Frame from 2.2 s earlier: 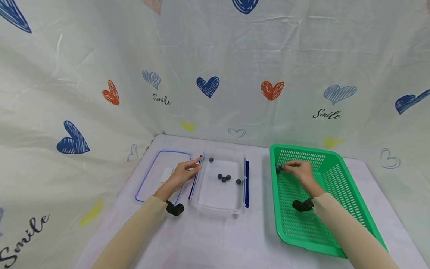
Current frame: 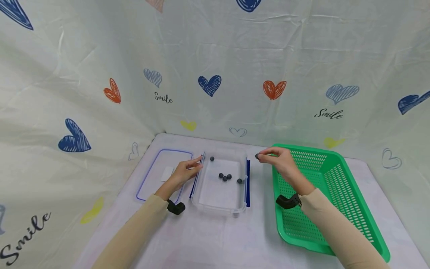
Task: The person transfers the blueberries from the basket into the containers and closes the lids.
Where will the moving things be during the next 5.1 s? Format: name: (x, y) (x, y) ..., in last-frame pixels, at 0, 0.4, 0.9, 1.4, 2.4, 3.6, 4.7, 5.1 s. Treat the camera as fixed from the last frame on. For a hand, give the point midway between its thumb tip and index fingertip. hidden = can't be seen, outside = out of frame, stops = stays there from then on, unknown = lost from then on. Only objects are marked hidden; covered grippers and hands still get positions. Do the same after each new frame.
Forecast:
dark blueberry: (257, 156) (249, 161) (208, 193) stops
right hand: (257, 156) (250, 160) (245, 163) (249, 160) (278, 152) (287, 162) (284, 167) (285, 167)

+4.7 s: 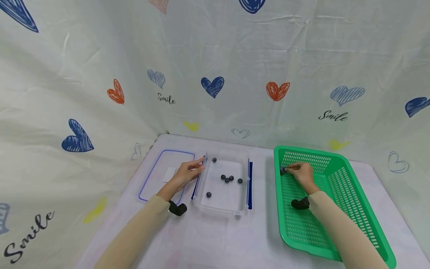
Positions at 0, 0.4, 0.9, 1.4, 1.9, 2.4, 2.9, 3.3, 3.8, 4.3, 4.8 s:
dark blueberry: (286, 170) (286, 170) (291, 167) (292, 163) (291, 156) (278, 154) (266, 155) (257, 159) (249, 161) (234, 183) (234, 183)
right hand: (287, 169) (288, 169) (291, 167) (292, 163) (291, 155) (278, 154) (266, 155) (257, 159) (249, 161) (243, 164) (255, 158)

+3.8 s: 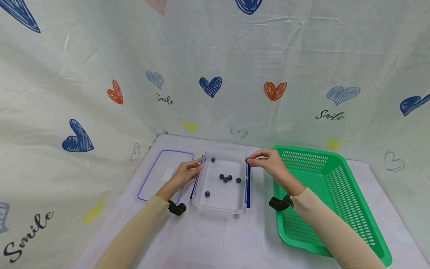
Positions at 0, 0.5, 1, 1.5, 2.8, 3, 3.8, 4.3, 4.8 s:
dark blueberry: (247, 160) (232, 182) (232, 182) hidden hidden hidden hidden hidden hidden
right hand: (247, 160) (241, 163) (253, 157) (272, 154) (282, 167) (282, 168) (281, 173) stops

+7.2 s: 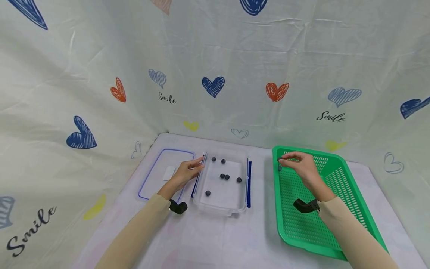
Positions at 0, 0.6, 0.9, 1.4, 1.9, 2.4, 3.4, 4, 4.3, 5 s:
dark blueberry: (280, 160) (269, 159) (260, 160) (251, 164) (207, 182) stops
right hand: (280, 160) (269, 161) (261, 162) (250, 166) (244, 168) (251, 165) (275, 156) (281, 159) (281, 160) (280, 165)

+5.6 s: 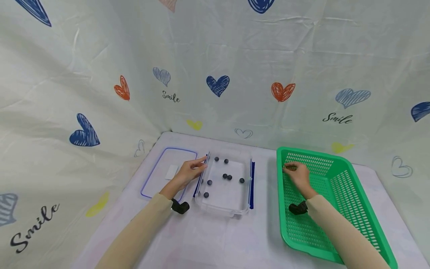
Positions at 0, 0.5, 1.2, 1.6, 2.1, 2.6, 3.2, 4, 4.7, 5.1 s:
pale blue blueberry: (284, 170) (284, 170) (284, 169) (284, 169) (285, 169) (287, 166) (290, 163) (286, 160) (266, 158) (254, 161)
right hand: (284, 168) (283, 169) (283, 170) (283, 170) (286, 169) (287, 166) (291, 163) (285, 161) (266, 160) (254, 163)

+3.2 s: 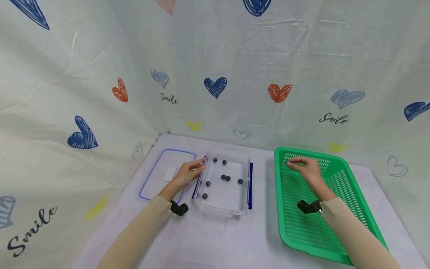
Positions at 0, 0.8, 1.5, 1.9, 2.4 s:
pale blue blueberry: (288, 163) (283, 160) (263, 159) (252, 162) (241, 170)
right hand: (288, 163) (283, 161) (264, 160) (252, 163) (244, 167)

